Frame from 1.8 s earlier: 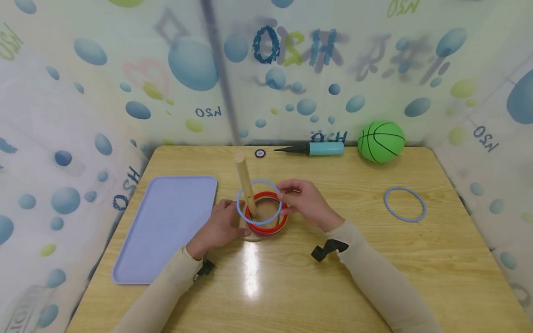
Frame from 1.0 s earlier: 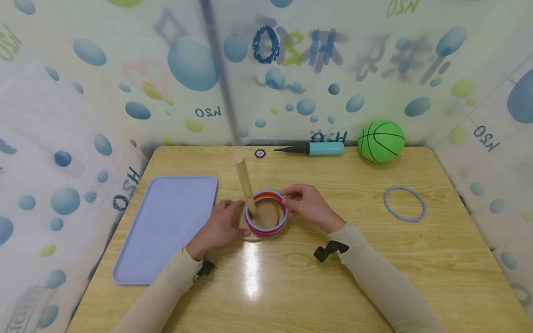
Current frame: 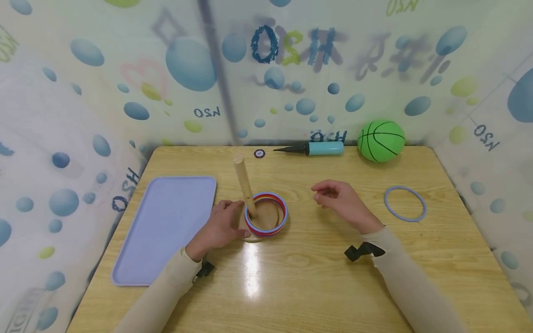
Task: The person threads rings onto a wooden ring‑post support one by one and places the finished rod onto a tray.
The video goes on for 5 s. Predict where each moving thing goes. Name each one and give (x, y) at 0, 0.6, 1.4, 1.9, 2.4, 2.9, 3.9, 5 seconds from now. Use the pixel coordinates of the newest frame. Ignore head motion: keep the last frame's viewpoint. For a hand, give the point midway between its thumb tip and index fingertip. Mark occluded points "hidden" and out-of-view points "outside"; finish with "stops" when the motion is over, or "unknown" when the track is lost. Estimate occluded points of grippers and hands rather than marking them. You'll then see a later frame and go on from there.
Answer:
blue plastic ring: (405, 203) (405, 203) (405, 203) (405, 203) (401, 210) (395, 205) (358, 175) (255, 163)
right hand: (310, 193) (361, 185) (411, 182) (411, 194) (411, 198) (406, 192) (374, 169) (278, 153)

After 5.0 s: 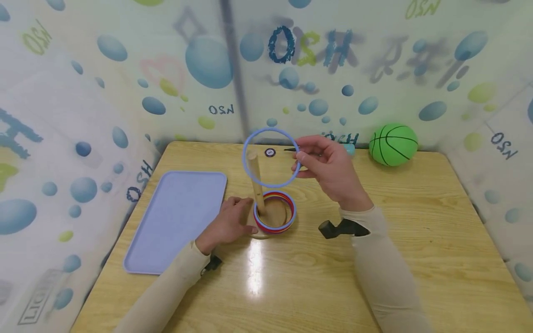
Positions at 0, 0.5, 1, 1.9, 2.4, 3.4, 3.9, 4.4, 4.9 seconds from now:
blue plastic ring: (272, 158) (263, 177) (271, 192) (275, 208) stops
left hand: (249, 213) (251, 213) (250, 213) (250, 213) (248, 214) (177, 200) (147, 202) (143, 212) (146, 211)
right hand: (292, 151) (279, 167) (284, 182) (287, 198) (287, 197) (256, 189) (251, 189) stops

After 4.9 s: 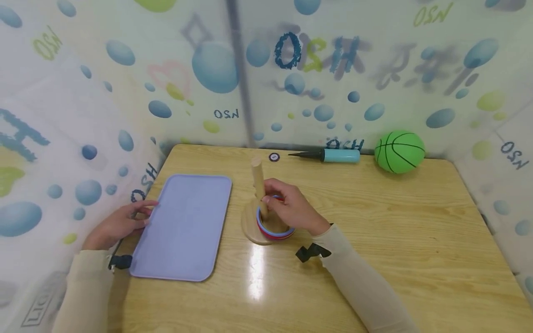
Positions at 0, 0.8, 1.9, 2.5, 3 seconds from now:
blue plastic ring: (276, 216) (249, 201) (221, 200) (222, 207) (224, 209)
wooden ring post with stacked rings: (265, 215) (237, 200) (212, 200) (213, 207) (215, 208)
lavender plastic tray: (184, 225) (187, 225) (203, 225) (215, 227) (217, 227)
left hand: (150, 214) (153, 213) (170, 212) (180, 212) (181, 213)
right hand: (255, 194) (220, 174) (191, 174) (193, 185) (195, 186)

